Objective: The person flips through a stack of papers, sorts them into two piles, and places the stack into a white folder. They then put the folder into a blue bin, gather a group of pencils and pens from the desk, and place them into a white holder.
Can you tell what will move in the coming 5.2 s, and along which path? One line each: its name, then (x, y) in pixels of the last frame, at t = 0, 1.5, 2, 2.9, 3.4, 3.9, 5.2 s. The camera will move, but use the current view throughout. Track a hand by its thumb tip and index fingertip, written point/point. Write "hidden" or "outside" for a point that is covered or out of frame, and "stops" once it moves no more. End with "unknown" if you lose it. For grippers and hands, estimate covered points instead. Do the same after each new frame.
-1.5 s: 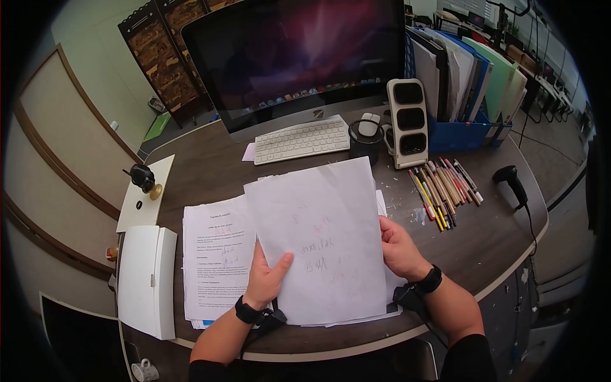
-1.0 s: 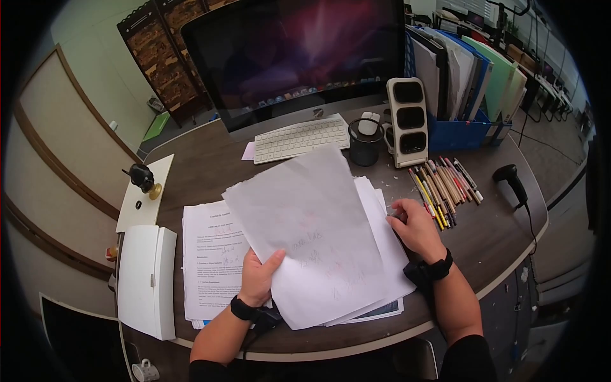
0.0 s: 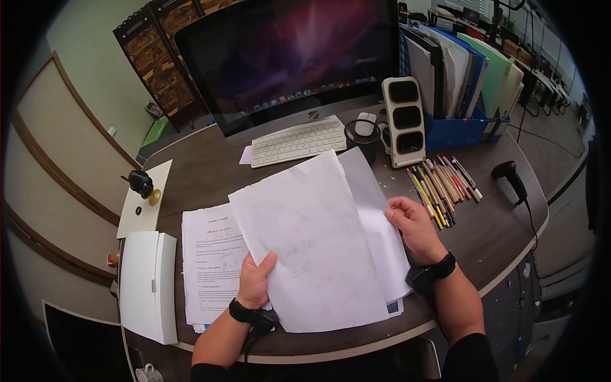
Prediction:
white sheets with handwritten notes: (310, 244) (314, 241) (311, 237) (324, 223) (209, 236) (223, 264) (222, 260)
printed worksheets with orange marks: hidden hidden hidden (339, 254) (339, 254) (339, 254) (340, 230)
left hand: (273, 254)/(276, 239) (276, 251)/(276, 235) (269, 253)/(242, 229) (290, 269)/(294, 258) (181, 263)/(181, 252) (191, 281)/(191, 274) (297, 259)/(283, 230)
right hand: (387, 212)/(384, 208) (371, 233)/(363, 229) (367, 243)/(363, 241) (376, 240)/(374, 235) (379, 223)/(374, 227) (374, 227)/(370, 230) (378, 224)/(379, 220)

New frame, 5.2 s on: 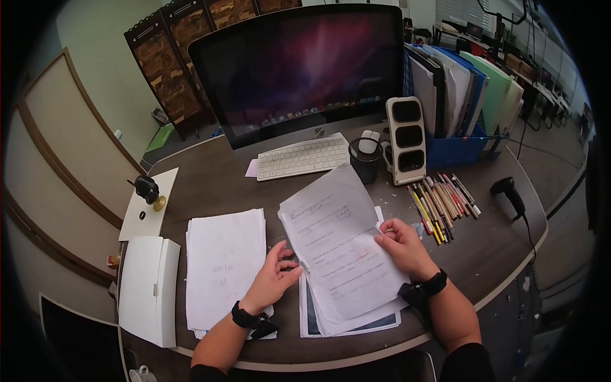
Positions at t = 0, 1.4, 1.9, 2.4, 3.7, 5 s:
printed worksheets with orange marks: (342, 244) (318, 264) (318, 264) (311, 258) hidden (322, 274)
paper with printed table: hidden hidden hidden hidden (380, 262) (457, 185)
left hand: (299, 270)/(286, 242) (289, 263)/(294, 253) (289, 263)/(296, 253) (281, 257)/(287, 248) unknown
right hand: (378, 238)/(379, 235) (380, 247)/(384, 235) (381, 243)/(382, 235) (382, 231)/(382, 220) (382, 247)/(387, 240) (439, 212)/(430, 198)

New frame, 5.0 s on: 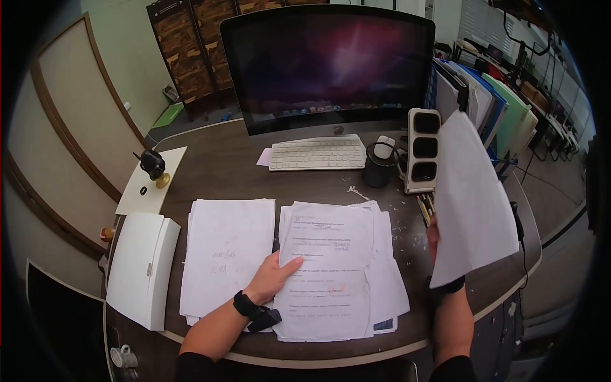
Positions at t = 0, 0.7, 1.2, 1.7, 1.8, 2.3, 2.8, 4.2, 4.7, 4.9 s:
paper with printed table: (470, 201) (328, 269) (339, 265) (330, 275) (332, 271) (358, 237) (338, 268) (342, 261) (212, 247) (215, 262)
left hand: (301, 259)/(307, 253) (285, 243)/(304, 248) (283, 243)/(304, 246) (302, 260)/(307, 254) (300, 259)/(307, 251) (302, 281)/(312, 263) (297, 286)/(298, 260) (301, 286)/(309, 273) (183, 255)/(191, 247) (188, 268)/(195, 263)
right hand: (450, 225)/(442, 210) (366, 268)/(365, 262) (376, 260)/(370, 251) (370, 268)/(378, 255) (372, 259)/(381, 244) (407, 245)/(402, 230) (389, 258)/(401, 222) (387, 251)/(380, 233) (402, 235)/(396, 237) (392, 240)/(390, 242)

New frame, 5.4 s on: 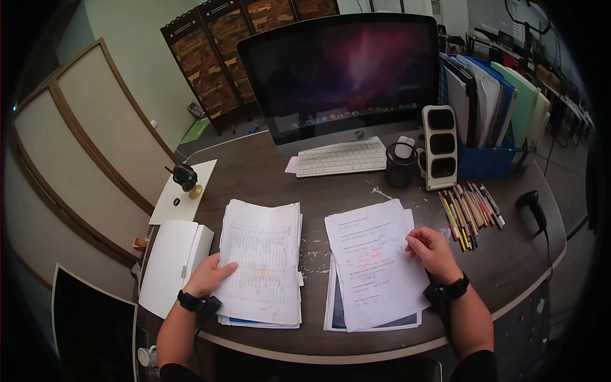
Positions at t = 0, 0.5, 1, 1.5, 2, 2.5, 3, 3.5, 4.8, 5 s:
printed worksheets with pink marks: (374, 264) (374, 264) (374, 264) (374, 264) (374, 264) (374, 264) (374, 264) (374, 264) (347, 259) (349, 262)
left hand: (236, 265)/(238, 260) (287, 244)/(278, 214) (304, 223)/(288, 206) (308, 224)/(296, 202) (279, 330)/(299, 315) (277, 320)/(294, 314) (327, 310)/(332, 289) (343, 297)/(344, 281) (322, 263)/(327, 247) (321, 265)/(328, 249)
right hand: (409, 241)/(407, 242) (413, 238)/(412, 239) (417, 234)/(416, 235) (414, 236)/(414, 236) (414, 236)/(413, 237) (416, 236)/(415, 237) (418, 241)/(419, 239) (412, 254)/(415, 251) (416, 241)/(416, 234) (413, 246)/(416, 235)

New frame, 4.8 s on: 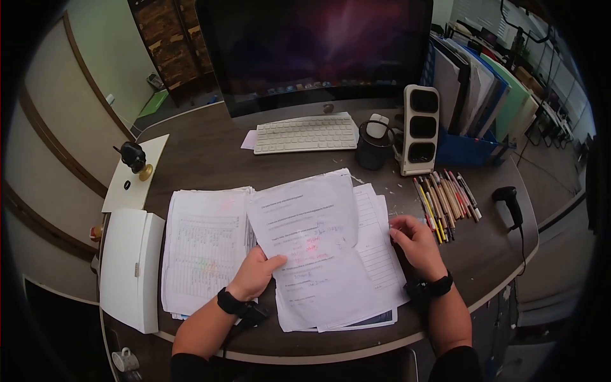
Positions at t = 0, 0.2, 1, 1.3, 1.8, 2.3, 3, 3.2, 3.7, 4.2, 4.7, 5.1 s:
printed worksheets with pink marks: (313, 250) (315, 253) (314, 256) (315, 255) (319, 255) (317, 251) (317, 250) (322, 255) (319, 253) (329, 243) stops
lined form sheet: (377, 248) (377, 248) (376, 251) (373, 247) (376, 248) (391, 227) (380, 245) hidden hidden hidden hidden hidden
left hand: (286, 258)/(291, 239) (285, 260)/(291, 240) (287, 260)/(293, 243) (288, 260)/(293, 242) (290, 260)/(295, 242) (288, 255)/(294, 238) (285, 249)/(293, 236) (288, 251)/(296, 240) (284, 246)/(296, 240) (296, 260)/(304, 250) (301, 266)/(309, 257) (304, 269)/(308, 256)
right hand: (392, 233)/(391, 225) (388, 239)/(391, 226) (379, 241)/(388, 227) (377, 243)/(384, 226) (380, 243)/(384, 227) (410, 214)/(405, 210) (377, 241)/(366, 235) (368, 249)/(353, 241) (375, 248)/(363, 246) (371, 243)/(364, 242) (375, 240)/(365, 237) (377, 235)/(377, 250)

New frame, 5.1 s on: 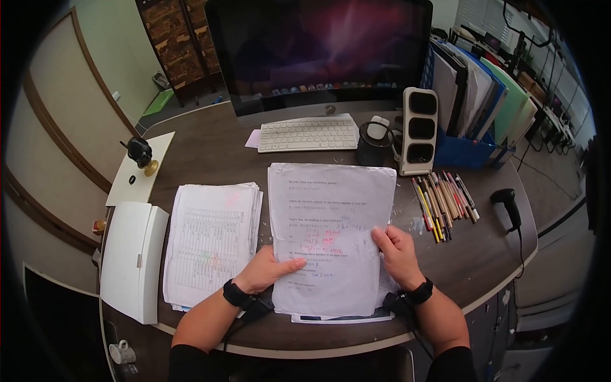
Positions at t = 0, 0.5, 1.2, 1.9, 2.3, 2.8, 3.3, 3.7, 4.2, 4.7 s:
printed worksheets with pink marks: (328, 239) (312, 228) (310, 227) (320, 235) (286, 256) hidden hidden hidden hidden hidden
dense text paper with red annotations: (381, 276) (381, 276) (376, 245) (410, 210) (338, 242) (328, 244) (329, 248) (332, 241) (317, 228) hidden
dark blue and white printed sheet: hidden hidden hidden (385, 274) (385, 274) (385, 274) (385, 274) (385, 274) (385, 274) (394, 255)
left hand: (303, 262)/(307, 250) (290, 246)/(298, 234) (291, 244)/(298, 233) (293, 248)/(301, 239) (290, 240)/(303, 240) (299, 251)/(306, 241) (303, 255)/(307, 242) (299, 254)/(305, 240) (294, 248)/(301, 238) unknown
right hand: (374, 231)/(374, 245) (394, 225)/(394, 223) (383, 230)/(389, 221) (431, 197)/(424, 194) (379, 222)/(374, 217) (369, 230)/(366, 221) (366, 236)/(363, 228) (371, 235)/(369, 237) (402, 219)/(400, 215) (387, 234)/(392, 222)

